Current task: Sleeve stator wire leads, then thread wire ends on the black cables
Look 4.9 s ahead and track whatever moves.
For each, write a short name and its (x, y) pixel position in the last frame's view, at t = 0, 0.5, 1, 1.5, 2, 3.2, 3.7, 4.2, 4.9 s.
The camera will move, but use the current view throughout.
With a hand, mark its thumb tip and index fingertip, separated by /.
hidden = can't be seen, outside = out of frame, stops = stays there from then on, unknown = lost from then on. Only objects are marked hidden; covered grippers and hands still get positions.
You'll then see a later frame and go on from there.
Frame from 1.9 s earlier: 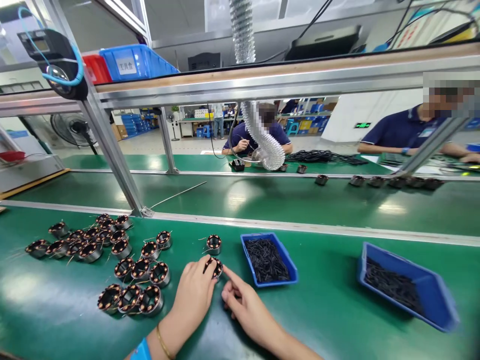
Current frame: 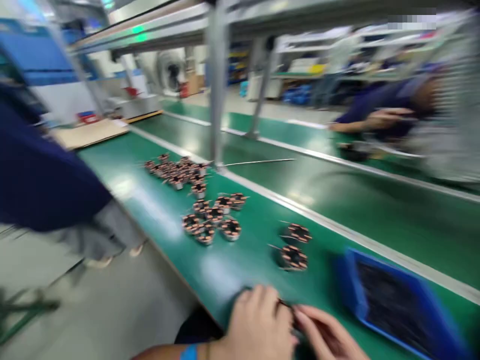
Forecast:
copper-wound stator: (283, 314) (283, 297) (282, 282) (281, 266) stops
copper-wound stator: (230, 229) (230, 229) (230, 229) (240, 261) hidden (269, 313) (254, 292) (256, 238) (256, 238)
copper-wound stator: (205, 233) (205, 233) (205, 233) (205, 233) (205, 233) (205, 233) (205, 233) (207, 251) (212, 284)
copper-wound stator: (215, 215) (215, 215) (215, 215) (215, 215) (215, 215) (215, 215) (215, 215) (199, 204) (264, 311)

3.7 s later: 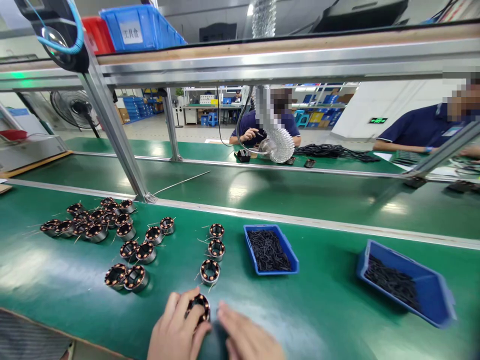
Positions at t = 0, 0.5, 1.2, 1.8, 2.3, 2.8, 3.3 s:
copper-wound stator: (198, 308) (189, 254) stops
copper-wound stator: (136, 278) (141, 296) (149, 330) (154, 333) stops
copper-wound stator: (145, 253) (127, 248) (202, 321) (226, 314) stops
left hand: (198, 314)/(202, 312) (158, 253)/(151, 246) (195, 335)/(206, 338) (223, 338)/(234, 331) (222, 333)/(233, 328) stops

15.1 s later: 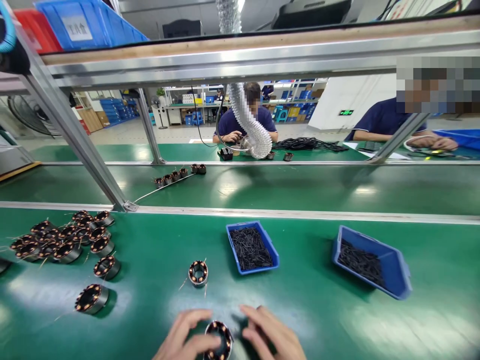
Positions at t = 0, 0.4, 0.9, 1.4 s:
left hand: (202, 343)/(211, 319) (198, 286)/(202, 290) (197, 292)/(201, 297) (197, 293)/(201, 296)
right hand: (249, 318)/(240, 299) (208, 245)/(204, 248) (200, 253)/(201, 258) (200, 255)/(200, 260)

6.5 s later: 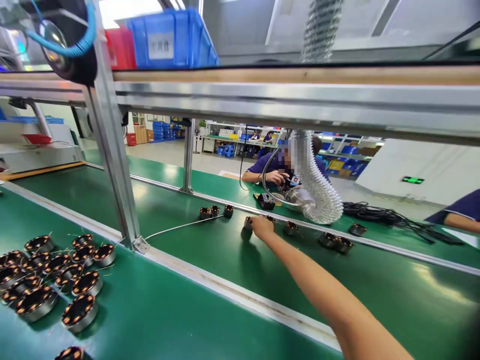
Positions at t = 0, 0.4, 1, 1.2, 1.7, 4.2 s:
copper-wound stator: (249, 224) (203, 331) outside outside outside (279, 238)
right hand: (248, 226)/(251, 222) (218, 335)/(206, 336) (201, 335)/(208, 334) (199, 344)/(206, 339) (198, 351)/(206, 345) unknown

